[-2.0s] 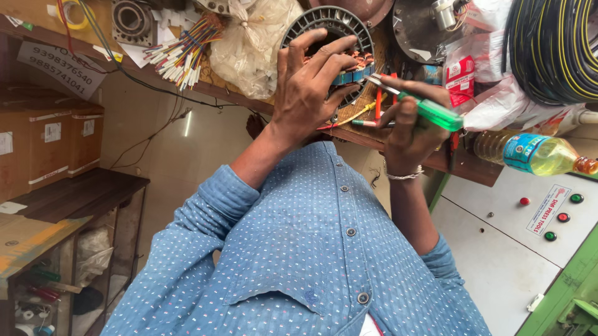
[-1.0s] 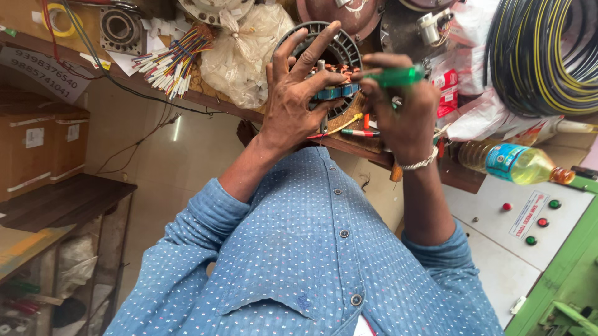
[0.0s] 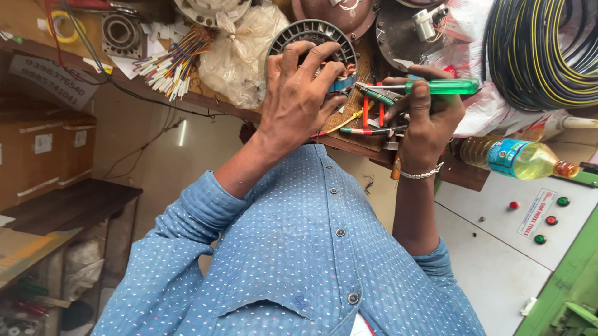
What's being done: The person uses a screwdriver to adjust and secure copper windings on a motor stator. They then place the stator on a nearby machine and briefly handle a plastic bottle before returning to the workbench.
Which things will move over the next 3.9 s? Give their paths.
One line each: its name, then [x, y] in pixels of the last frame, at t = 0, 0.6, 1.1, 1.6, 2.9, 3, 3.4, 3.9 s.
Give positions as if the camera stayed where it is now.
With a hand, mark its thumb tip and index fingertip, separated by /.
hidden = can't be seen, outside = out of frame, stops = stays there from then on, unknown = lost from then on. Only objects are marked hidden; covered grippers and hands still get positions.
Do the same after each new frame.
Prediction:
green-handled screwdriver: [425, 88] [400, 101] [373, 102] [379, 115] [394, 79] [395, 74] [381, 75] [393, 61]
left hand: [340, 101]/[338, 70] [329, 94]/[328, 69] [332, 92]/[338, 65] [339, 87]/[342, 66] [336, 94]/[343, 59] [336, 95]/[343, 66] [336, 90]/[342, 65] [337, 95]/[345, 70]
right hand: [420, 80]/[412, 68] [385, 95]/[384, 83] [353, 100]/[357, 85] [361, 105]/[363, 96] [373, 78]/[375, 70] [369, 74]/[372, 62] [355, 74]/[362, 63] [368, 60]/[372, 42]

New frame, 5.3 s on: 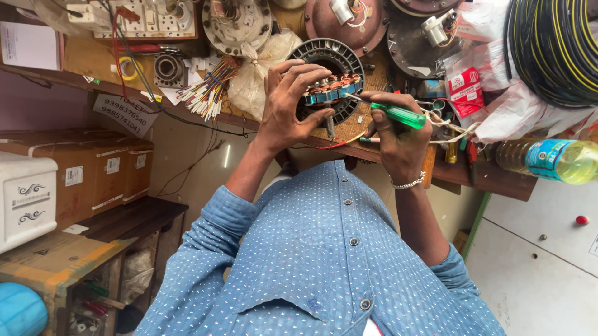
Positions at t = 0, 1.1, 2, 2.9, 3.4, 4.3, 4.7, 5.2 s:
green-handled screwdriver: [389, 110] [375, 118] [372, 125] [377, 128] [390, 112] [365, 100] [376, 82] [413, 88]
blue motor stator with copper windings and shaft: [327, 91] [331, 91] [325, 98] [326, 99] [324, 101] [319, 106] [320, 103] [328, 98]
left hand: [331, 114]/[326, 75] [339, 104]/[336, 78] [336, 112]/[333, 89] [335, 110]/[333, 89] [336, 114]/[334, 83] [334, 117]/[334, 96] [335, 117]/[336, 94] [342, 121]/[337, 86]
right hand: [372, 110]/[376, 100] [358, 113]/[362, 103] [357, 121]/[361, 109] [361, 123]/[365, 113] [375, 112]/[382, 100] [345, 102]/[350, 83] [356, 86]/[363, 68] [411, 83]/[406, 73]

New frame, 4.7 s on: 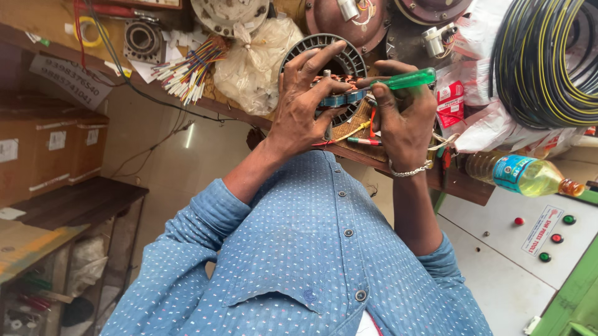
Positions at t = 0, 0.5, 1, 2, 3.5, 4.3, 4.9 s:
green-handled screwdriver: [394, 83] [426, 95] [448, 112] [383, 114] [386, 126] [397, 98] [385, 98]
blue motor stator with copper windings and shaft: [330, 96] [339, 92] [331, 87] [339, 87] [335, 94] [334, 96] [332, 98]
left hand: [342, 113]/[348, 90] [349, 118]/[351, 82] [337, 100]/[339, 80] [351, 105]/[350, 78] [345, 101]/[349, 82] [349, 115]/[349, 84] [351, 114]/[354, 89]
right hand: [375, 84]/[382, 67] [427, 89]/[420, 79] [446, 105]/[444, 95] [366, 110]/[370, 98] [368, 117]/[373, 107] [377, 94]/[382, 84] [365, 97]/[368, 82]

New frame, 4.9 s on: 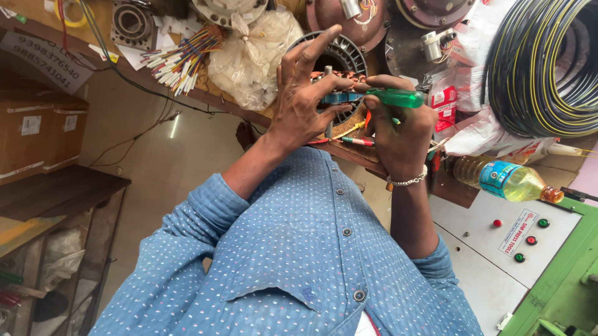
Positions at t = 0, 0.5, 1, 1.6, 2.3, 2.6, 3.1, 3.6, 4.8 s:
green-handled screwdriver: [387, 96] [397, 86] [440, 102] [444, 115] [397, 118] [389, 121] [382, 126] [376, 132] [372, 116]
blue motor stator with copper windings and shaft: [331, 93] [330, 92] [341, 87] [335, 79] [338, 88] [338, 87] [338, 89] [332, 90] [328, 87]
left hand: [349, 110]/[354, 86] [349, 109]/[354, 82] [350, 110]/[354, 77] [335, 94]/[339, 70] [349, 113]/[353, 74] [352, 101]/[352, 78] [352, 105]/[353, 80] [347, 104]/[340, 71] [346, 97]/[335, 81]
right hand: [366, 95]/[370, 79] [385, 79]/[386, 67] [439, 96]/[431, 86] [446, 111]/[439, 100] [383, 114]/[388, 102] [372, 116]/[376, 104] [367, 121]/[373, 109] [363, 126]/[369, 113] [356, 115]/[356, 102]

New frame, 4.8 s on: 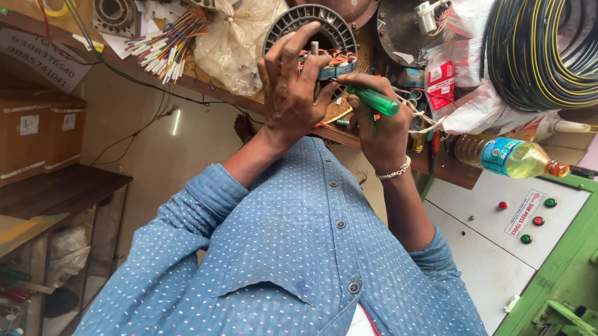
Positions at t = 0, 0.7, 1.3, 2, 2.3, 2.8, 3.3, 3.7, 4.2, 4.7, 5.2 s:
green-handled screwdriver: [366, 97] [377, 97] [397, 77] [381, 73] [379, 68] [405, 78] [438, 84] [398, 98] [380, 103] [372, 100] [365, 109]
left hand: [340, 78]/[327, 62] [338, 79]/[326, 61] [334, 94]/[334, 62] [334, 92]/[342, 64] [336, 93]/[347, 64] [340, 96]/[345, 61] [336, 82]/[339, 60] [322, 94]/[323, 56] [334, 90]/[336, 55] [339, 87]/[339, 57] [333, 85]/[334, 59]
right hand: [350, 97]/[350, 83] [366, 94]/[368, 79] [380, 78]/[383, 64] [367, 74]/[364, 58] [361, 76]/[362, 57] [402, 77]/[397, 66] [438, 85]/[433, 72] [388, 98]/[387, 88] [365, 103]/[369, 89] [348, 102]/[358, 86] [346, 103]/[353, 93]

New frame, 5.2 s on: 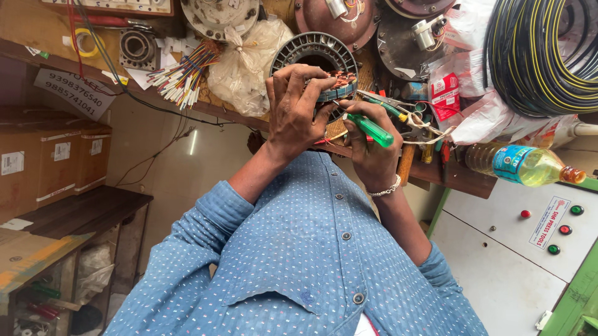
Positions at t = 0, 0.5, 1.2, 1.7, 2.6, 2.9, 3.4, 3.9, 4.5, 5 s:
green-handled screwdriver: [364, 125] [373, 122] [389, 102] [370, 92] [390, 115] [390, 118] [382, 118] [409, 127] [414, 127] [406, 138]
blue motor stator with copper windings and shaft: [323, 90] [320, 91] [320, 93] [317, 98] [323, 94] [324, 94] [323, 93] [318, 96] [320, 74] [321, 67]
left hand: [334, 105]/[332, 81] [336, 106]/[334, 84] [338, 110]/[334, 76] [337, 111]/[340, 84] [326, 121]/[324, 88] [324, 117]/[325, 91] [324, 115]/[323, 90] [313, 118]/[308, 90] [316, 86]/[317, 62] [319, 79]/[318, 54]
right hand: [346, 121]/[352, 111] [354, 117]/[359, 108] [368, 101]/[373, 88] [351, 98]/[354, 80] [370, 116]/[376, 104] [369, 118]/[375, 105] [361, 116]/[369, 103] [419, 125]/[404, 119] [425, 128]/[408, 123] [415, 143]/[402, 135]

